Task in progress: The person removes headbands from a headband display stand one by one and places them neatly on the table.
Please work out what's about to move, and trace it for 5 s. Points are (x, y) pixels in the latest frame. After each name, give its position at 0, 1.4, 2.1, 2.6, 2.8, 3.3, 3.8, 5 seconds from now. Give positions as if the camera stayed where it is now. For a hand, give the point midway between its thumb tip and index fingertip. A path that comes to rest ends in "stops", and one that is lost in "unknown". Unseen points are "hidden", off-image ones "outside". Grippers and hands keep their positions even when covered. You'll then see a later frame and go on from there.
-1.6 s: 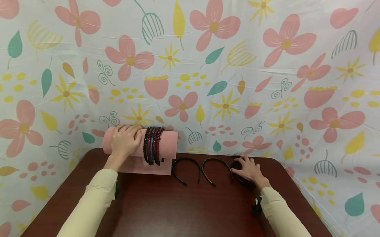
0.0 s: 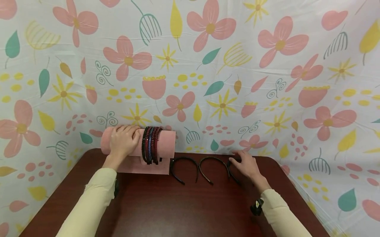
right hand: (237, 155) (214, 147) (192, 147) (177, 152) (172, 156) (165, 160) (163, 161) (169, 161)

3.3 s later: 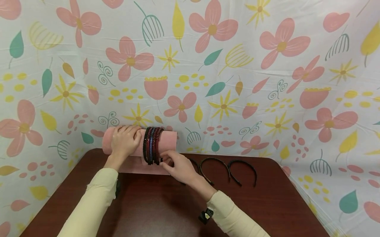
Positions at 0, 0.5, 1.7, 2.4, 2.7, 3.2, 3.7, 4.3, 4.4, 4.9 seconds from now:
dark red headband: (158, 145) (158, 145) (162, 145) (173, 145) (179, 144) (193, 148) (206, 151) (224, 154) (227, 155) (241, 158)
right hand: (167, 160) (165, 162) (170, 161) (181, 161) (187, 161) (199, 163) (215, 164) (233, 167) (236, 167) (249, 171)

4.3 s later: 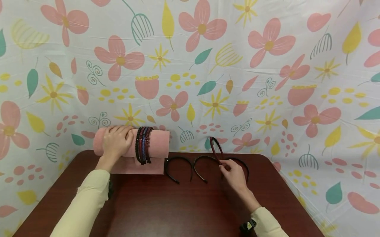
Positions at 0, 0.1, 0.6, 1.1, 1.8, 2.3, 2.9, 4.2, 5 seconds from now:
dark red headband: (217, 151) (219, 152) (233, 155) (247, 158) (259, 164) (261, 169) stops
right hand: (225, 164) (228, 164) (241, 167) (253, 169) (263, 175) (265, 178) (264, 177) (231, 170) (211, 166)

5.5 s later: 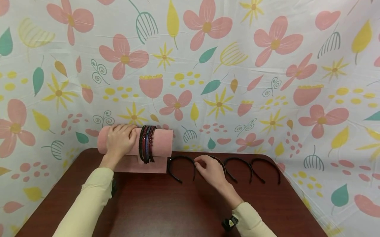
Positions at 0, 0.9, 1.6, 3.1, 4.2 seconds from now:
red beaded headband: (151, 143) (151, 143) (151, 143) (155, 144) (173, 144)
right hand: (201, 163) (173, 162) (162, 162) (165, 161) (181, 161)

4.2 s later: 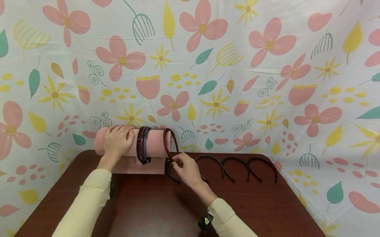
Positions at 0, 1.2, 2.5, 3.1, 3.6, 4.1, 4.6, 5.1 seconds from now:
red beaded headband: (170, 145) (188, 170) (187, 199) stops
right hand: (178, 161) (192, 188) (186, 218) (183, 210) (178, 194) (169, 182) (163, 171) (156, 163)

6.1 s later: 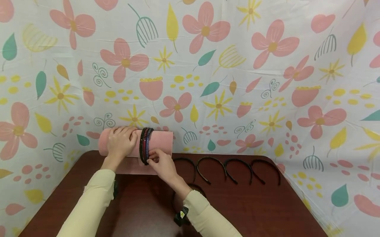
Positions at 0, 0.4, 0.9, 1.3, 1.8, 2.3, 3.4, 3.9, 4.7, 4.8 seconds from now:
blue beaded headband: (148, 145) (149, 145) (153, 143) (158, 144) (164, 144) (169, 144) (194, 151) (200, 157) (211, 171) (212, 172)
right hand: (154, 157) (157, 156) (162, 157) (168, 158) (174, 158) (180, 157) (198, 165) (205, 171) (216, 186) (217, 187)

